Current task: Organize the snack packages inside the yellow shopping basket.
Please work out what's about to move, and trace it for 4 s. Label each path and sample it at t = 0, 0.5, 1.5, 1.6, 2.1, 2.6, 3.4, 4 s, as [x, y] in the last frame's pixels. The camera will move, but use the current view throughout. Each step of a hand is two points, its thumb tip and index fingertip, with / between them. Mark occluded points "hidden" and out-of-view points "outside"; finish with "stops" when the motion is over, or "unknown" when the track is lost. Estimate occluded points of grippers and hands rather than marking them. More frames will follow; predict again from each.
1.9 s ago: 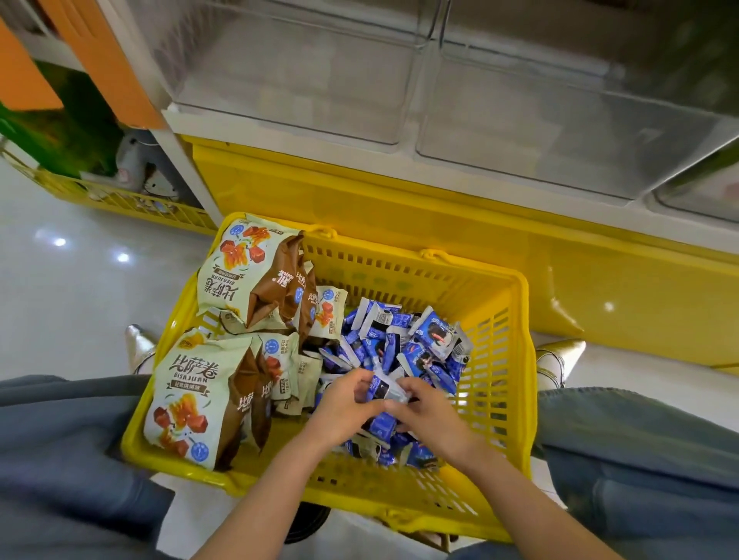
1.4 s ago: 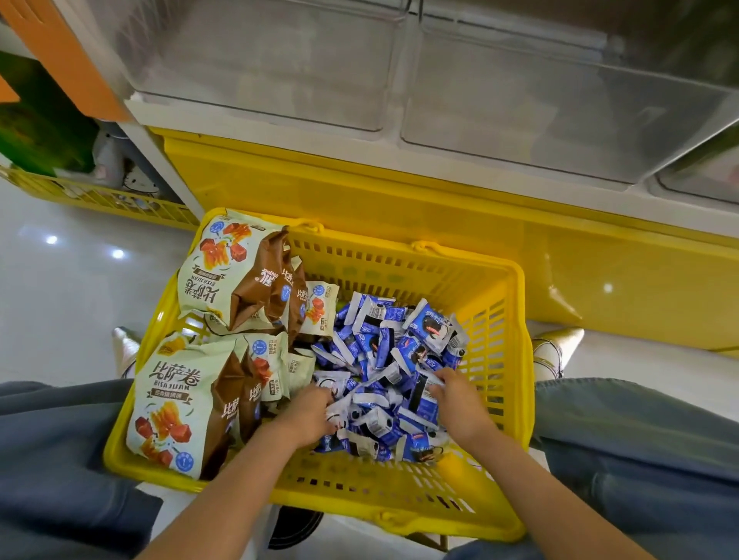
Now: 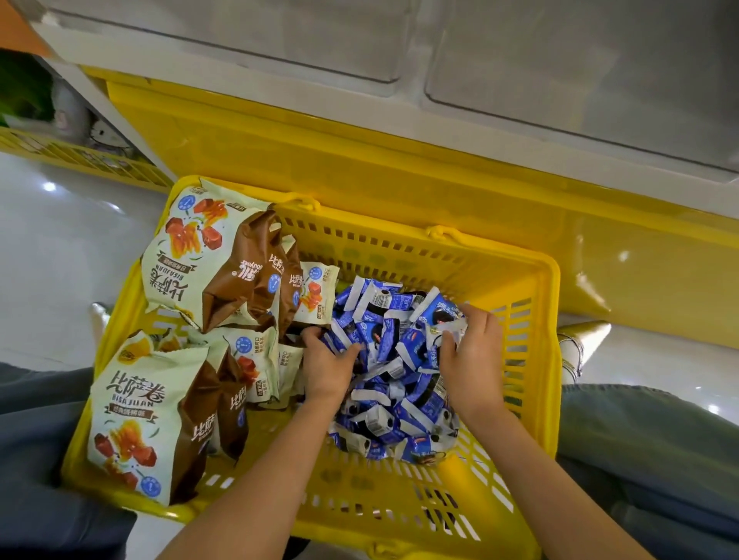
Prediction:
small blue cookie packet: [445, 337] [441, 352] [441, 352] [441, 352] [441, 352] hidden hidden hidden
small blue cookie packet: hidden hidden [385, 295] [387, 297] [392, 302] [398, 360] hidden hidden
left hand: [357, 343]/[324, 331] [342, 368]/[344, 349] [376, 293]/[358, 273] [383, 296]/[358, 278] [387, 302]/[376, 294] [399, 360]/[395, 361] [365, 308]/[358, 294] [373, 320]/[358, 316]
right hand: [448, 331]/[458, 305] [346, 381]/[353, 329] [439, 306]/[445, 290] [437, 307]/[442, 292] [446, 317]/[475, 288] [380, 383]/[386, 329] [387, 343]/[371, 306] [409, 324]/[408, 296]

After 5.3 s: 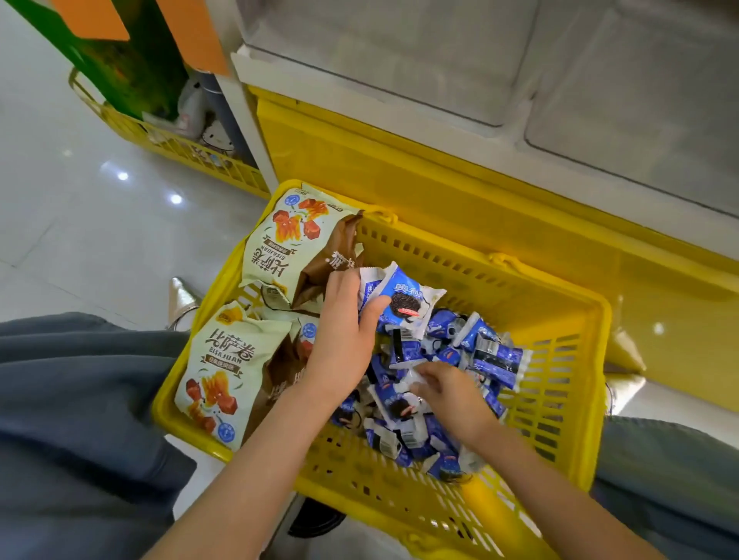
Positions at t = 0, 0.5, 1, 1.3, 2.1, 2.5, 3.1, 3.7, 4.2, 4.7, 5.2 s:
small blue cookie packet: [401, 300] [453, 448] [450, 454] [450, 454] [450, 454] [450, 454] hidden hidden hidden hidden hidden
small blue cookie packet: hidden hidden hidden hidden [417, 305] [414, 355] [290, 332] [273, 293] [284, 338] [332, 362] [455, 435]
left hand: [380, 286]/[373, 285] [447, 431]/[445, 393] [336, 274]/[340, 235] [229, 267]/[231, 255] [227, 269]/[228, 260] [351, 337]/[345, 315] [304, 327]/[299, 311] [282, 288]/[288, 272] [305, 331]/[299, 311] [342, 363]/[336, 345] [457, 428]/[441, 400]
right hand: [411, 380]/[411, 363] [497, 403]/[488, 401] [421, 328]/[421, 309] [400, 314]/[404, 299] [409, 306]/[422, 316] [412, 349]/[430, 362] [365, 398]/[370, 371] [345, 418]/[349, 389] [353, 427]/[365, 411] [388, 398]/[395, 420] [527, 395]/[510, 360]

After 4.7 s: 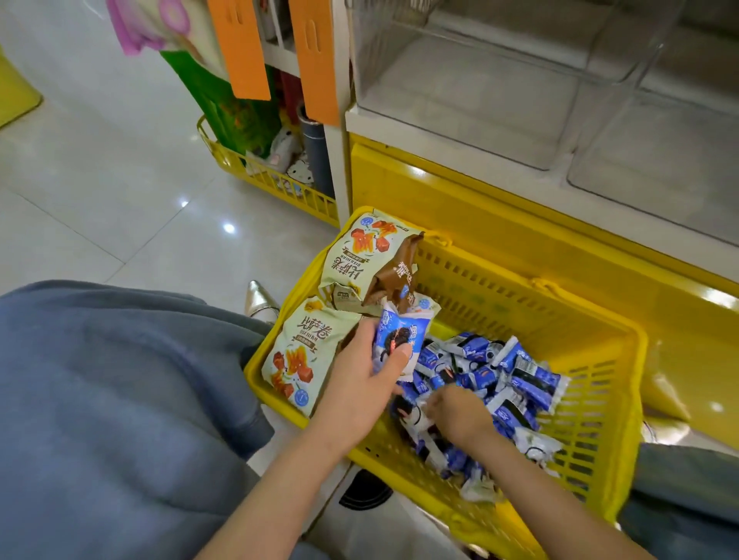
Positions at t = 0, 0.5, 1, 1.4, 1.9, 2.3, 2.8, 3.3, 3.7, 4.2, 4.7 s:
small blue cookie packet: [403, 336] [493, 442] [493, 463] [493, 463] [493, 463] [493, 463] [493, 463] [493, 463] [493, 463] [493, 470] [488, 463]
small blue cookie packet: hidden hidden hidden hidden [444, 369] [452, 368] [432, 381] [427, 380] [437, 355] [459, 359] [387, 321]
small blue cookie packet: hidden hidden hidden hidden [463, 336] [494, 374] hidden hidden hidden hidden hidden
left hand: [409, 341]/[406, 324] [494, 435]/[479, 410] [463, 366]/[456, 349] [454, 364]/[429, 340] [448, 377]/[435, 354] [456, 351]/[456, 347] [449, 374]/[438, 353] [441, 375]/[430, 356] [454, 347]/[439, 324] [474, 333]/[461, 316] [395, 291]/[386, 281]
right hand: [430, 401]/[436, 420] [564, 411]/[547, 378] [490, 359]/[490, 340] [463, 355]/[462, 327] [466, 324]/[469, 323] [496, 337]/[505, 358] [459, 344]/[457, 339] [436, 385]/[437, 365] [449, 355]/[467, 333] [497, 459]/[525, 456] [465, 385]/[466, 373]

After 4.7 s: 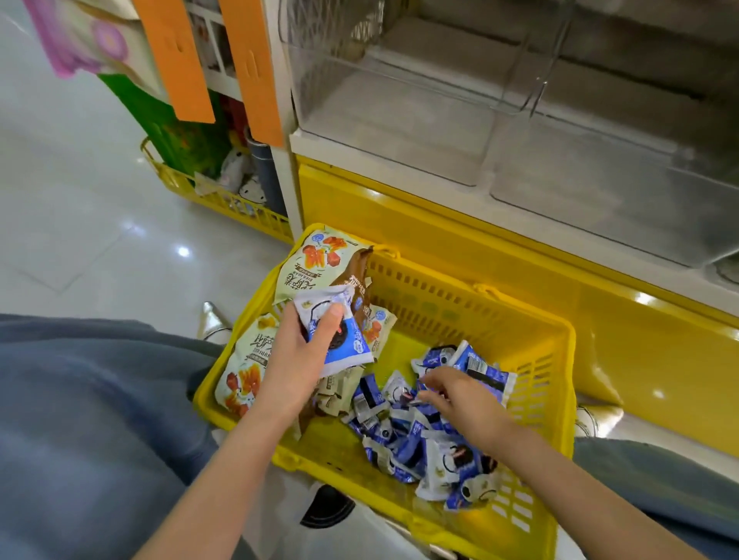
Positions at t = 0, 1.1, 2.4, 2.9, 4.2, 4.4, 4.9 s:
small blue cookie packet: [334, 330] [318, 297] [410, 389] [396, 386] hidden hidden hidden
small blue cookie packet: hidden [385, 379] [444, 412] hidden hidden hidden hidden
left hand: [339, 301]/[331, 292] [321, 276]/[313, 266] [418, 371]/[416, 372] [400, 379]/[395, 373] [373, 397]/[366, 400] [368, 412]/[361, 415] [367, 423]/[369, 419]
right hand: [417, 389]/[419, 377] [388, 371]/[395, 380] [437, 398]/[439, 391] [495, 369]/[495, 342] [466, 417]/[453, 398] [410, 367]/[407, 359] [391, 392]/[394, 380]

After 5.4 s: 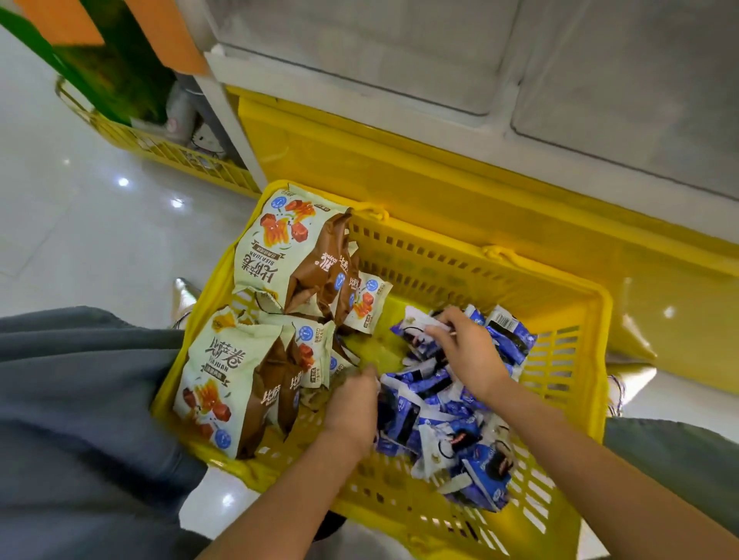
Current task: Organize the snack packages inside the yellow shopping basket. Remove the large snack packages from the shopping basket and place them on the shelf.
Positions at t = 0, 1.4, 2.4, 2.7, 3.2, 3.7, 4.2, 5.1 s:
large cream and brown snack bag: [291, 249] [291, 249] [291, 249] [291, 249] [285, 245] [231, 330] [222, 316] [74, 245]
small blue cookie packet: [420, 330] [529, 420] [541, 428] hidden hidden hidden hidden hidden
left hand: [356, 391]/[369, 369] [536, 414]/[507, 385] [456, 365]/[469, 332] [202, 286]/[194, 263] [208, 293]/[219, 310] [194, 298]/[134, 160] [154, 322]/[156, 310] [63, 272]/[25, 236]
right hand: [426, 325]/[435, 331] [541, 404]/[534, 409] [571, 363]/[579, 335] [371, 290]/[392, 256] [298, 246]/[307, 257] [225, 289]/[219, 266] [222, 277]/[283, 198] [229, 316]/[268, 274]

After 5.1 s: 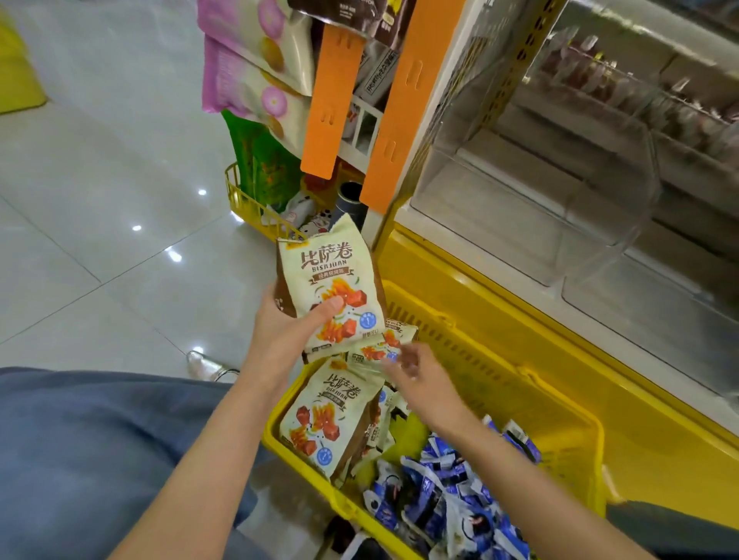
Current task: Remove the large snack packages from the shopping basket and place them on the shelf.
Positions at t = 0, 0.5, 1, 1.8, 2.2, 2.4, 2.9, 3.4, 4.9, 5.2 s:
large cream and brown snack bag: [331, 286] [358, 297] [551, 273] [654, 166] [643, 168] [653, 172] [686, 276] outside [707, 247] outside
large cream and brown snack bag: [329, 418] [331, 419] [675, 323] [665, 202] [654, 201] [659, 197] [728, 186] stops
left hand: [344, 300]/[313, 274] [370, 311]/[329, 280] [553, 288]/[516, 242] [650, 196]/[601, 151] [638, 197]/[589, 151] [640, 201]/[591, 161] [637, 304]/[648, 240] outside [689, 292]/[672, 301] [680, 291]/[684, 292]
right hand: [379, 357]/[394, 339] [331, 400]/[363, 386] [693, 326]/[694, 306] [662, 198]/[678, 188] [658, 201]/[674, 197] [663, 192]/[666, 197] [663, 288]/[665, 221] outside [702, 253]/[721, 223] [652, 247]/[662, 215]

